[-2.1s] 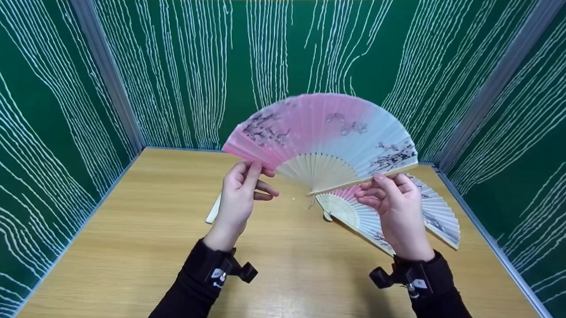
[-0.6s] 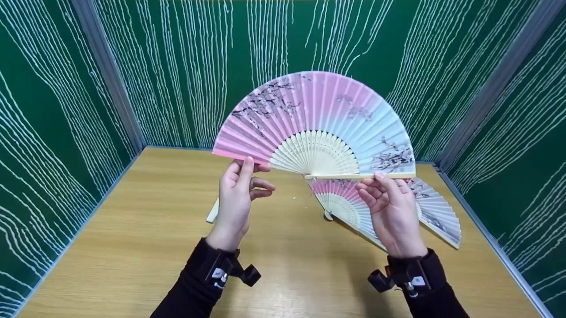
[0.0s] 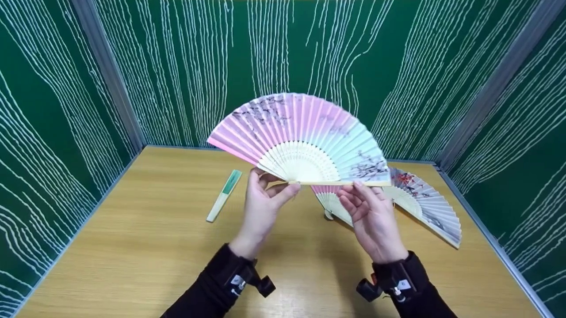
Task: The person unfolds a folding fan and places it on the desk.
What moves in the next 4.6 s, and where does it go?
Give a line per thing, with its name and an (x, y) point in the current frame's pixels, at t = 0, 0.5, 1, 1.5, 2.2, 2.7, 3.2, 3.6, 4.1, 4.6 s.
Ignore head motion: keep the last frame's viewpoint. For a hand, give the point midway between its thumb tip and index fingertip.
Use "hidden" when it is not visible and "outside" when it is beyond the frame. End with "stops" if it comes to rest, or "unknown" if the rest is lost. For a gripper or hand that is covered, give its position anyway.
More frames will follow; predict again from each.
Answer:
pink and blue folding fan: (301, 137) (290, 147) (296, 216) (298, 224) (298, 230) stops
green folding fan: (224, 195) (224, 195) (224, 195) (224, 195) (229, 193) (234, 177) (340, 188) (352, 199) (329, 199) (333, 195)
left hand: (295, 172) (270, 166) (267, 197) (268, 212) (232, 206) (234, 195) (322, 206) (339, 209) (332, 196) (326, 192)
right hand: (367, 181) (340, 197) (373, 179) (368, 182) (366, 183) (359, 185) (353, 185) (353, 190) (347, 193) (354, 189)

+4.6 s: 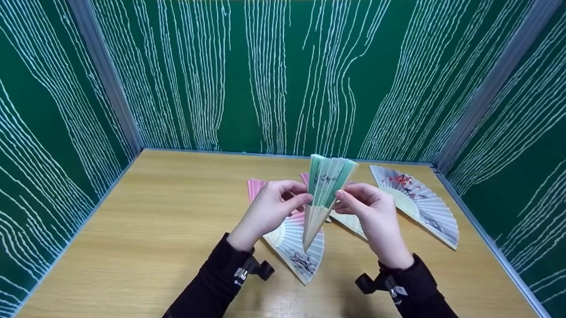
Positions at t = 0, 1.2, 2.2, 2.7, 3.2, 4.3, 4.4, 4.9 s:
green folding fan: (323, 196) (322, 184) (320, 170) (317, 164) (317, 156) (315, 141) (314, 138) (315, 130)
left hand: (323, 194) (311, 187) (298, 172) (292, 168) (286, 165) (278, 160) (276, 159) (273, 158)
right hand: (351, 191) (362, 185) (370, 179) (374, 178) (377, 174) (386, 172) (387, 171) (390, 169)

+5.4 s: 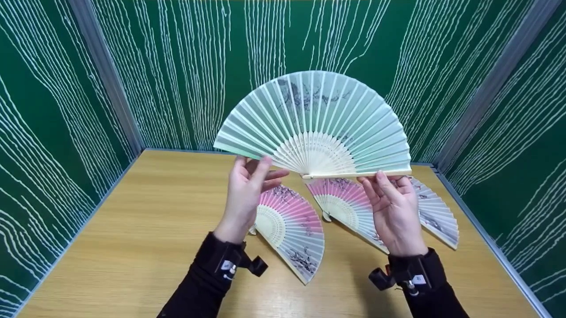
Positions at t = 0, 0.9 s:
green folding fan: (313, 125) (260, 112)
left hand: (279, 154) (266, 152)
right hand: (391, 169) (357, 188)

